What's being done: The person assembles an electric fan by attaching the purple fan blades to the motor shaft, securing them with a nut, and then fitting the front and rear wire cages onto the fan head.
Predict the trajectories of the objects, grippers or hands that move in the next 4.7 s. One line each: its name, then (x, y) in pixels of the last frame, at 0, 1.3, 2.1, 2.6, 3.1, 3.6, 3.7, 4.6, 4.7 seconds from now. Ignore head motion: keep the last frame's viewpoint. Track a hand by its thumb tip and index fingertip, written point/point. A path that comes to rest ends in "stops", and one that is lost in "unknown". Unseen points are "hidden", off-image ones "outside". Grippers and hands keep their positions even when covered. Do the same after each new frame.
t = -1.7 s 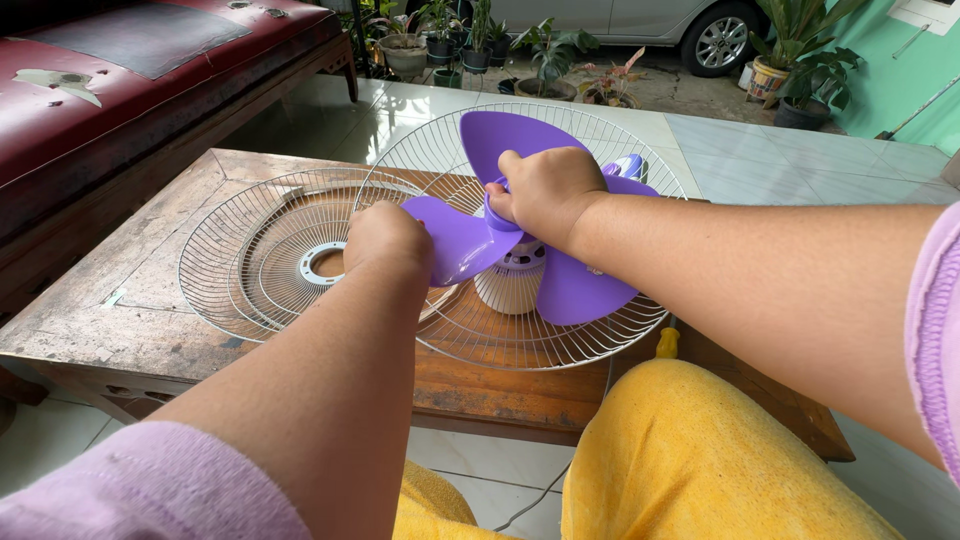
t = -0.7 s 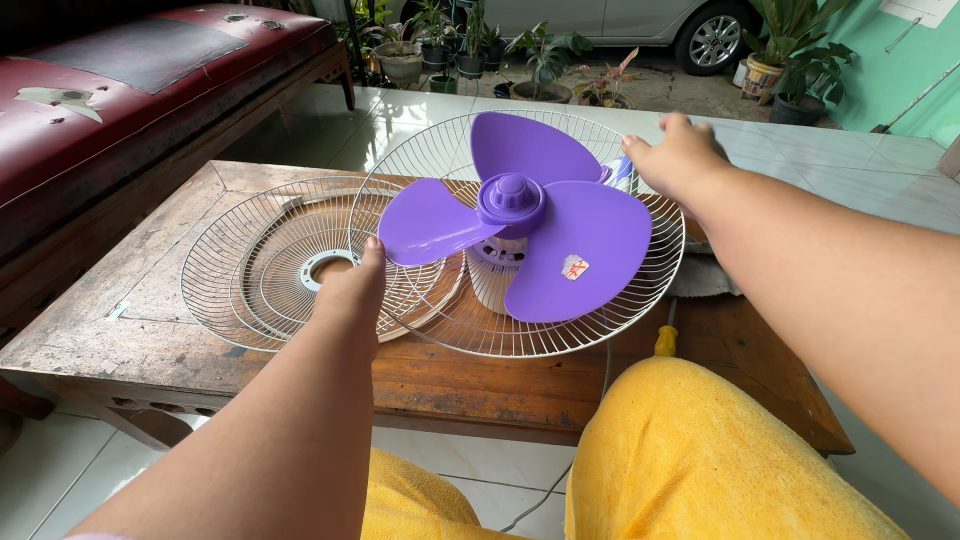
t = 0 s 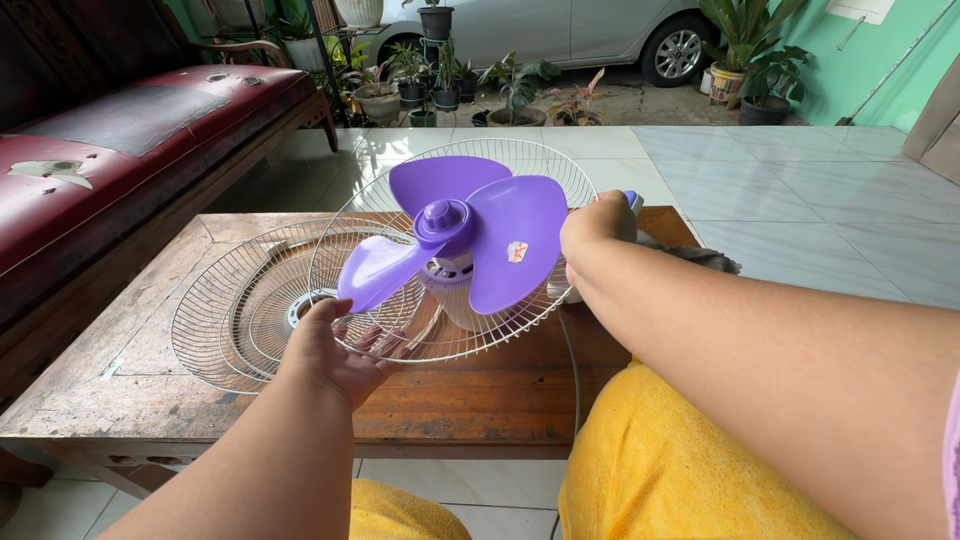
electric fan with purple blades: (446, 240) (449, 259) (446, 236) stops
white wire front fan cage: (305, 307) (305, 307) (305, 307) (305, 307) (302, 311) (231, 296) (213, 302) (125, 342) (125, 342)
left hand: (346, 303)/(352, 310) (346, 371)/(328, 322) (343, 333)/(342, 319) (338, 324)/(345, 323) (294, 368)/(293, 400) (252, 357)/(242, 374) (249, 355)/(236, 372) (344, 393)/(342, 385) (343, 391)/(343, 386)
right hand: (582, 214)/(579, 202) (526, 269)/(511, 256) (563, 139)/(572, 149) (575, 184)/(568, 168) (585, 147)/(593, 149) (586, 157)/(591, 159) (586, 159)/(590, 160) (580, 157)/(589, 149) (566, 176)/(581, 154)

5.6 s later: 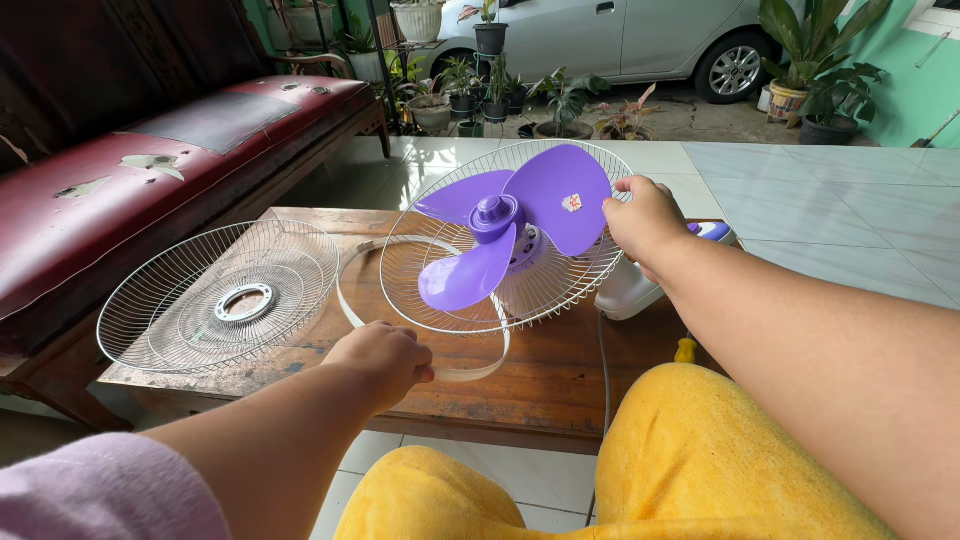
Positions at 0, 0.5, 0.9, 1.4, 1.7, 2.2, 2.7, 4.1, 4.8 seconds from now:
white plastic rim ring: (423, 306) (370, 245) (219, 108) outside outside (443, 27) (514, 179) (510, 234) (506, 231)
left hand: (431, 372)/(418, 370) (329, 270)/(336, 272) (191, 148)/(209, 142) outside unknown
right hand: (606, 204)/(616, 187) (602, 194)/(618, 173) (622, 161)/(637, 139) (619, 108)/(623, 90) (668, 32)/(648, 66) outside (668, 150)/(662, 161) (651, 183)/(655, 171) (633, 171)/(635, 176)

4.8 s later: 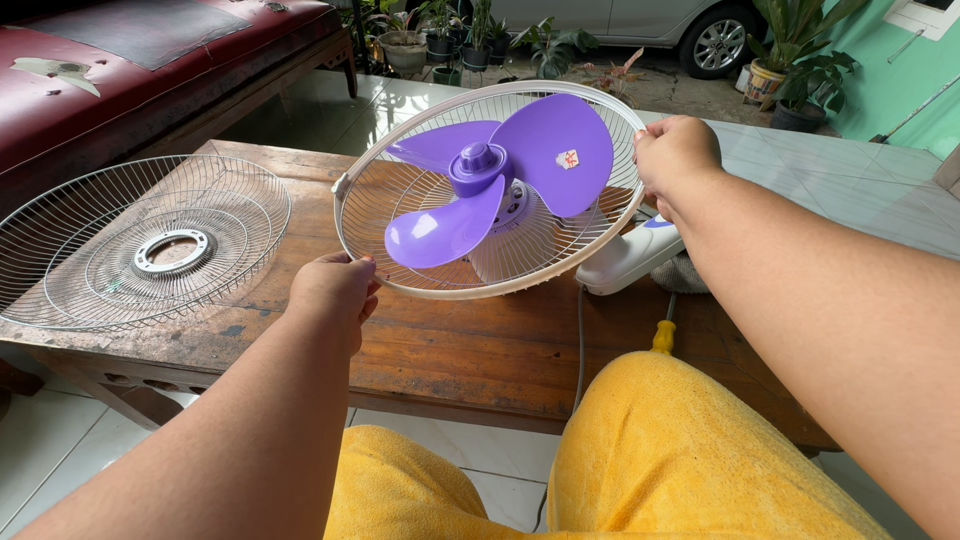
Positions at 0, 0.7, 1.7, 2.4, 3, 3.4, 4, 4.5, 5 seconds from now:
white plastic rim ring: (489, 189) (486, 193) (496, 209) (514, 207) (516, 204) (515, 205) (516, 207) (518, 210) (485, 229)
left hand: (369, 260)/(373, 260) (363, 261)/(366, 257) (352, 242)/(363, 231) (359, 235)/(365, 216) (353, 225)/(351, 217) (356, 225)/(357, 218) (352, 222)/(361, 222) (355, 230)/(360, 224) (353, 235)/(360, 224)
right hand: (635, 134)/(635, 140) (630, 141)/(622, 150) (576, 102)/(576, 104) (532, 88)/(538, 91) (519, 73)/(532, 80) (521, 72)/(535, 79) (519, 75)/(531, 79) (535, 63)/(544, 84) (635, 127)/(632, 149)

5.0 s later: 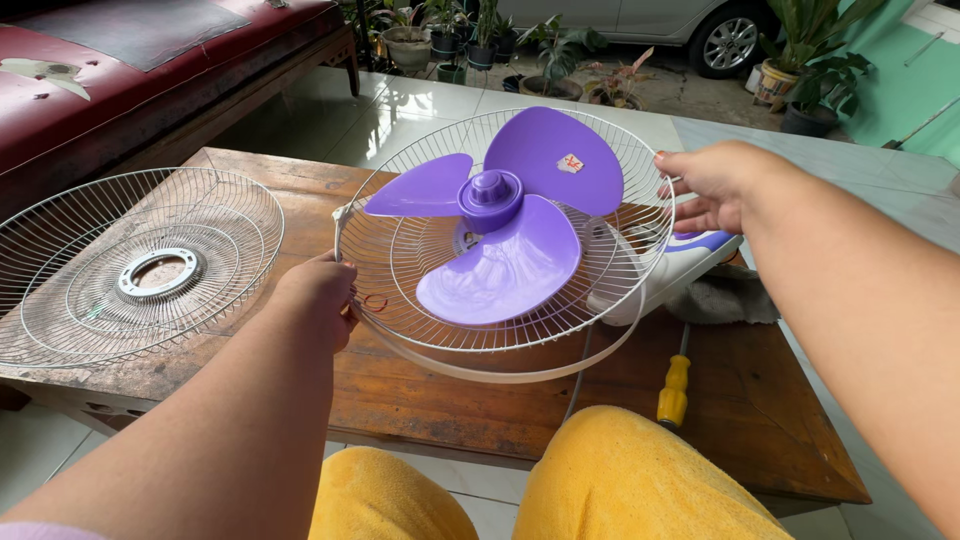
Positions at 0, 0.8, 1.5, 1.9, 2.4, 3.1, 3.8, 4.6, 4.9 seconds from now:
electric fan with purple blades: (495, 212) (493, 217) (468, 189) (487, 222) (483, 236) (490, 271) (485, 286) stops
white plastic rim ring: (492, 258) (487, 259) (427, 224) (431, 267) (432, 275) (468, 277) (464, 290) (475, 272) (471, 275)
left hand: (347, 264)/(355, 251) (344, 279)/(353, 255) (260, 202)/(248, 138) (277, 231)/(268, 169) (270, 250)/(269, 193) (321, 297)/(310, 264) (302, 297)/(310, 274) (303, 298)/(298, 276) (296, 326)/(296, 296)
right hand: (660, 151)/(655, 174) (681, 175)/(646, 205) (608, 239)/(592, 225) (612, 299)/(602, 271) (626, 267)/(622, 253) (647, 250)/(634, 219) (636, 301)/(613, 311) (664, 261)/(648, 247) (657, 275)/(645, 254)

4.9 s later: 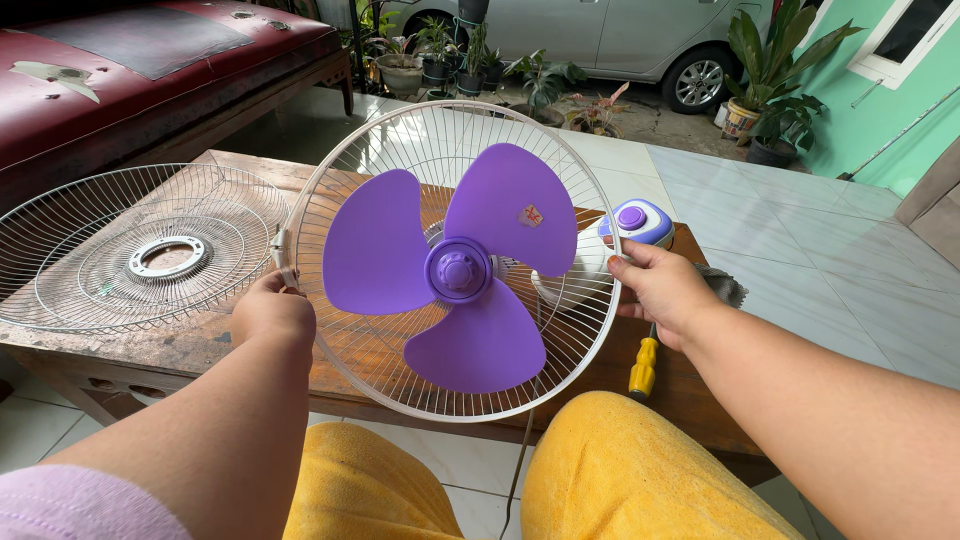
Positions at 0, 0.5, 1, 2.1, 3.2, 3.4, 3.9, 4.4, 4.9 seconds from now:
left hand: (292, 301)/(293, 276) (295, 322)/(287, 278) (308, 330)/(300, 298) (331, 354)/(324, 345) (359, 385)/(358, 371) (351, 357)/(341, 352) (307, 251)/(284, 255) (318, 192)/(319, 195) (320, 190)/(312, 192)
right hand: (610, 262)/(601, 246) (605, 278)/(601, 251) (602, 292)/(598, 259) (601, 290)/(603, 271) (599, 280)/(599, 274) (599, 254)/(601, 252) (616, 180)/(590, 216) (584, 163)/(567, 179) (567, 166)/(575, 170)

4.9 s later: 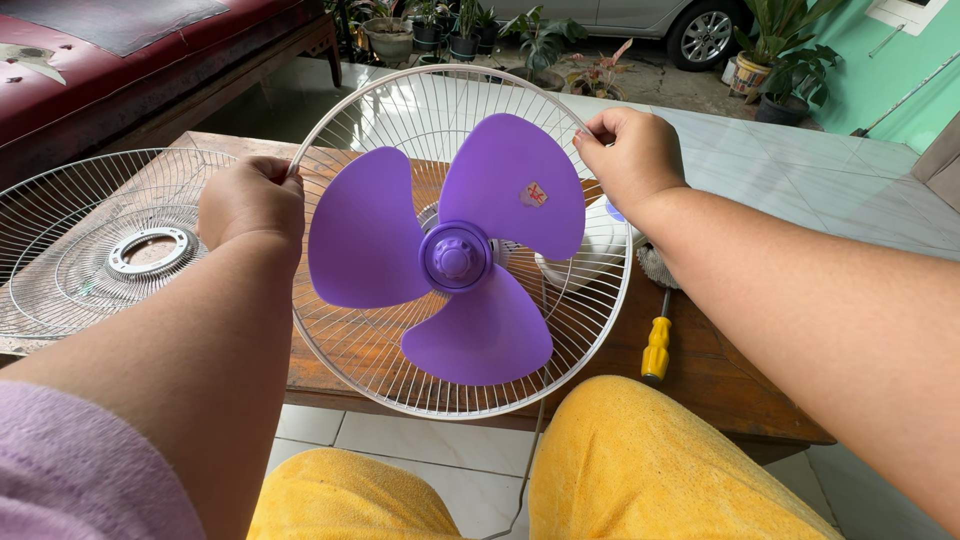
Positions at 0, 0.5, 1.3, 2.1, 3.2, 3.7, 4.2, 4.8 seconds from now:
electric fan with purple blades: (456, 256) (459, 253) (450, 265) (457, 298) stops
white wire front fan cage: (150, 252) (148, 251) (46, 211) (429, 195) (447, 271) (441, 263) stops
white plastic rim ring: (458, 241) (455, 241) (455, 257) (446, 262) stops
left hand: (300, 174)/(292, 177) (143, 257)/(152, 270) (49, 228)/(73, 249) outside (267, 369)/(333, 390) (277, 368)/(347, 387) (314, 355)/(347, 373) (316, 357)/(349, 377)
right hand: (573, 136)/(581, 140) (630, 116)/(634, 110) (630, 92)/(628, 80) outside/(669, 6) (595, 90)/(598, 124) (588, 83)/(589, 120) (585, 90)/(576, 125) (570, 114)/(570, 117)

